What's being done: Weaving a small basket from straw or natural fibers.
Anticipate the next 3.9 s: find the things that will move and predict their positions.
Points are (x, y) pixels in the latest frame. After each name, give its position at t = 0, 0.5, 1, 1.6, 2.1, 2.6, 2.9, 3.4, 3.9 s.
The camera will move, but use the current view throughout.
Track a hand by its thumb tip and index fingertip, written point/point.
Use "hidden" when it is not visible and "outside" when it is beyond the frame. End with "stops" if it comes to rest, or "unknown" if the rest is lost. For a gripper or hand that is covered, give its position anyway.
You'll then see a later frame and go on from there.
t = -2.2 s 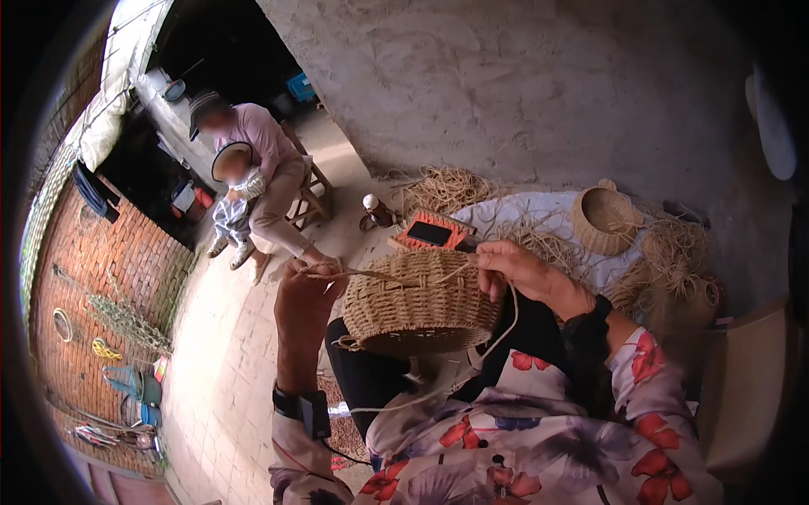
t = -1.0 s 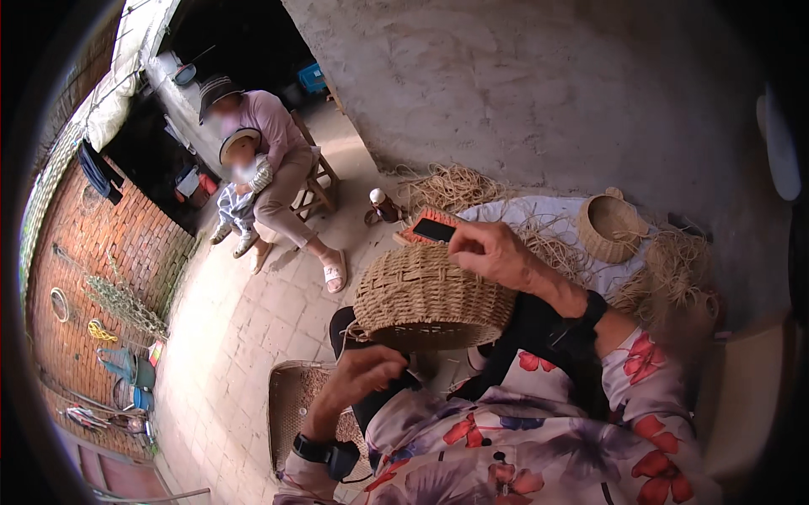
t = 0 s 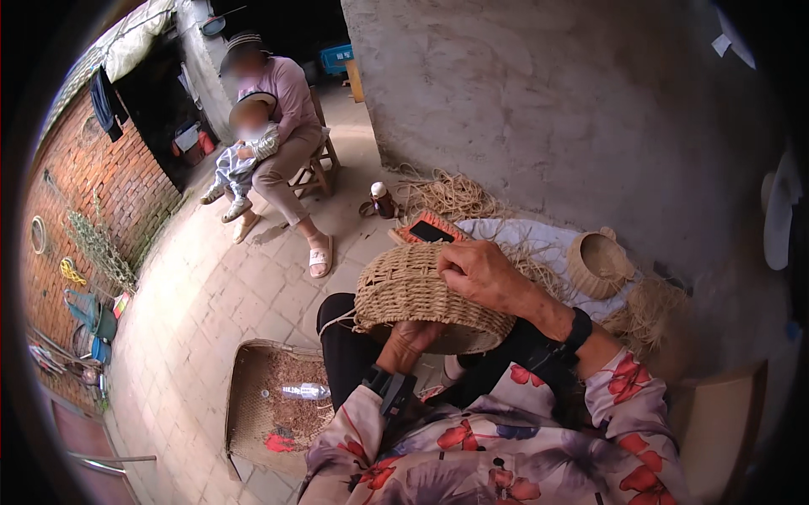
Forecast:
large woven straw basket: (432, 298) (434, 298) (434, 296) (433, 300) (434, 302) (423, 311) (423, 310) (418, 315) (419, 316)
long twisted straw cord: (426, 273) (416, 273) (424, 280) (403, 327) (404, 328) (399, 352) (390, 352) (385, 342) (409, 348)
left hand: (421, 289)/(439, 278) (422, 294)/(433, 279) (407, 289)/(423, 275) (400, 295)/(418, 285) (409, 296)/(427, 281) (421, 310)/(441, 296) (422, 314)/(440, 303) (415, 329)/(414, 329) (422, 300)/(422, 285)
right hand: (447, 273)/(448, 268) (442, 270)/(440, 261) (458, 270)/(445, 262) (427, 280)/(430, 269) (428, 274)/(428, 265) (436, 301)/(434, 292) (425, 306)/(425, 302) (426, 293)/(428, 287) (422, 287)/(426, 275)

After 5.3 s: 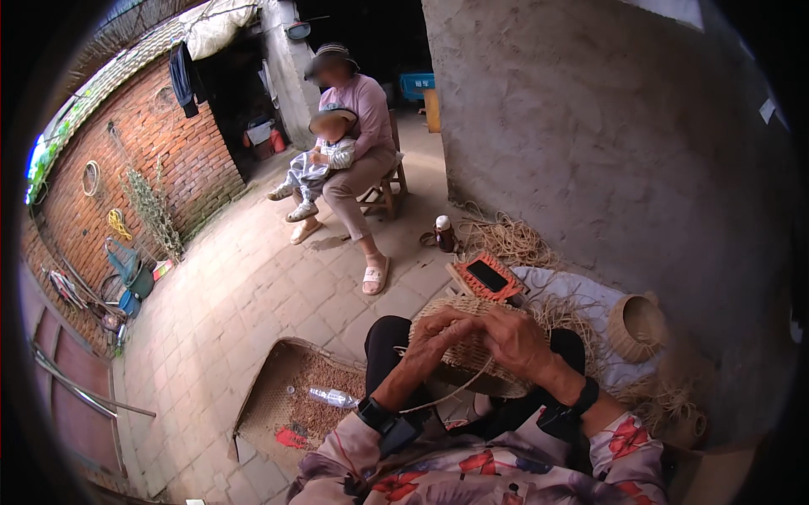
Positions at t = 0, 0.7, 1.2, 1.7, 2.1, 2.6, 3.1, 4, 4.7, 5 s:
large woven straw basket: (470, 346) (481, 345) (490, 344) (481, 347) stops
long twisted straw cord: (463, 388) (412, 295) (524, 338) (536, 348) (533, 346) (511, 341) (299, 308) (516, 344) (564, 379) (540, 383)
left hand: (467, 325)/(477, 325) (334, 263)/(341, 247) (459, 330)/(468, 316) (475, 332)/(464, 332) (477, 331)/(468, 328) (455, 313)/(447, 312) (248, 274)/(251, 281) (460, 362)/(460, 358) (427, 383)/(432, 386) (453, 338)/(470, 336)
right hand: (488, 333)/(487, 327) (532, 312)/(530, 300) (534, 318)/(533, 315) (555, 322)/(554, 324) (551, 324)/(552, 325) (551, 327)/(554, 328) (553, 326)/(554, 326) (576, 280)/(558, 284) (644, 279)/(636, 273) (503, 309)/(498, 304)

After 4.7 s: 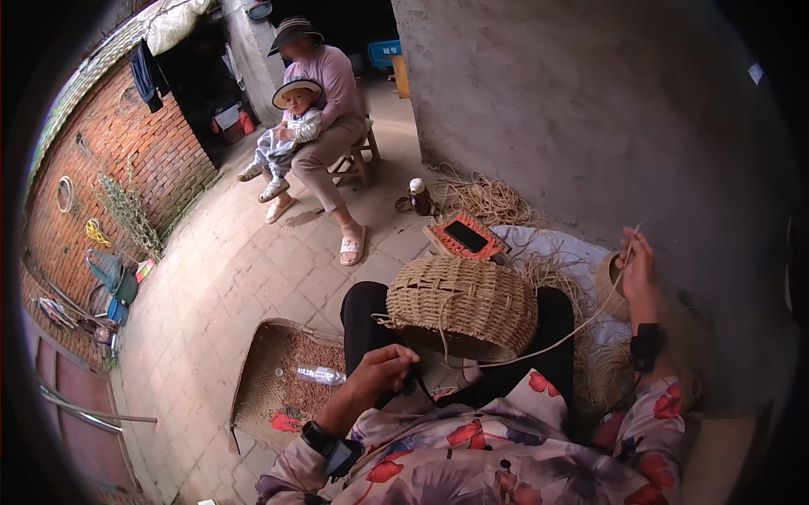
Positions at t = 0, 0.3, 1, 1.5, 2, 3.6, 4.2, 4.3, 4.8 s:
large woven straw basket: (463, 307) (464, 312) (453, 320) (456, 320) (460, 312) (452, 311) stops
long twisted straw cord: (556, 343) (531, 351) (504, 372) (526, 373) (525, 362) (514, 371) (511, 369) (511, 368) (505, 361)
left hand: (410, 355)/(416, 358) (435, 305)/(453, 301) (452, 309)/(472, 305) (472, 318)/(492, 309) (458, 325)/(472, 312) (492, 336)/(498, 323) (472, 313)/(488, 301) (471, 318)/(482, 304) (468, 328)/(476, 316)
right hand: (636, 237)/(628, 231) (485, 271)/(480, 266) (478, 301)/(485, 297) (496, 304)/(504, 295) (487, 283)/(492, 275) (523, 312)/(526, 314) (518, 309)/(512, 297) (514, 311)/(502, 296) (514, 317)/(504, 308)

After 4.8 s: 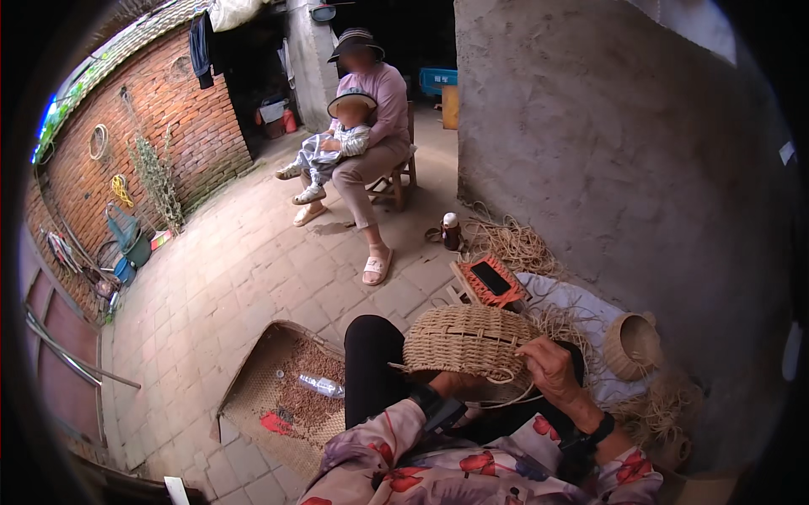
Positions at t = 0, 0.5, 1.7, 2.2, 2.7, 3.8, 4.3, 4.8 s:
large woven straw basket: (471, 351) (480, 339) (489, 338) (489, 339) (490, 339) (478, 347) (484, 357) (484, 358)
long twisted straw cord: (516, 399) (551, 383) (543, 405) (541, 405) (559, 397) (640, 296) (536, 362) (536, 365)
left hand: (481, 363)/(490, 353) (491, 346)/(504, 343) (489, 341)/(497, 336) (493, 334)/(509, 332) (490, 360)/(504, 344) (489, 353)/(496, 350) (477, 353)/(489, 345) unknown
right hand: (531, 359)/(524, 350) (560, 326)/(557, 322) (534, 336)/(538, 333) (535, 334)/(537, 331) (544, 314)/(547, 314) (706, 222)/(693, 205) (535, 336)/(523, 317) (534, 355)/(535, 364)

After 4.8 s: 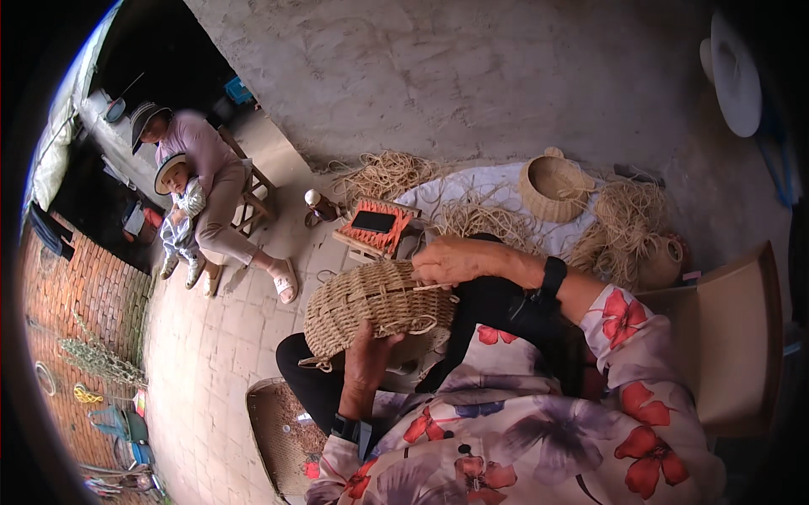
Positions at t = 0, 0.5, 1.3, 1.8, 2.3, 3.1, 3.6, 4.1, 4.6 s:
long twisted straw cord: (432, 288) (410, 292) (476, 255) (438, 316) (439, 321) (438, 317) (377, 287) (410, 321) (413, 323)
right hand: (421, 281)/(433, 286) (369, 284)/(378, 291) (454, 186)/(437, 195) (407, 288)/(408, 279) (401, 288)/(396, 281) (390, 285)/(391, 281) (361, 268)/(366, 267) (380, 289)/(370, 287) (375, 293)/(363, 289)

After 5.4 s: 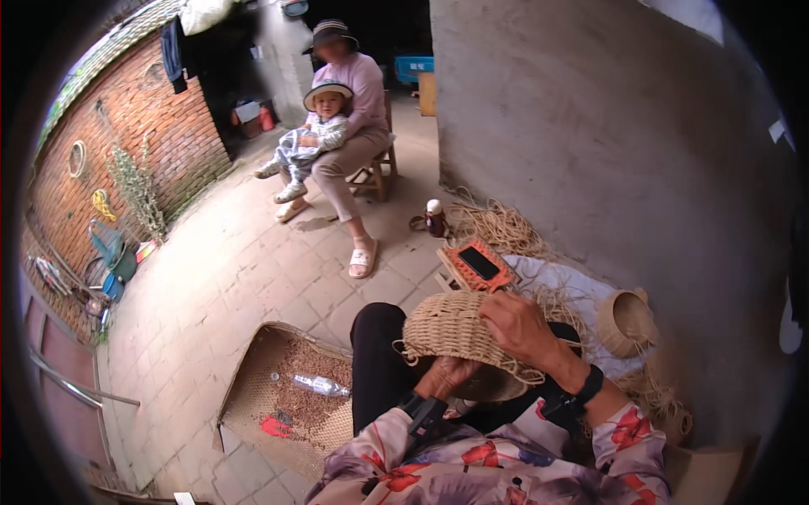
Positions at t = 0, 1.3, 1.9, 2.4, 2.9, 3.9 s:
long twisted straw cord: (518, 366) (507, 367) (515, 355) (508, 320) (487, 297) (483, 289)
left hand: (461, 327)/(477, 320) (469, 355)/(470, 350) (480, 330)/(480, 320) (437, 311)/(433, 308) (374, 287)/(373, 283) (454, 321)/(454, 316)
right hand: (488, 320)/(489, 316) (499, 323)/(500, 321) (497, 327)/(498, 323) (524, 315)/(522, 304) (548, 307)/(549, 304) (500, 317)/(505, 310)

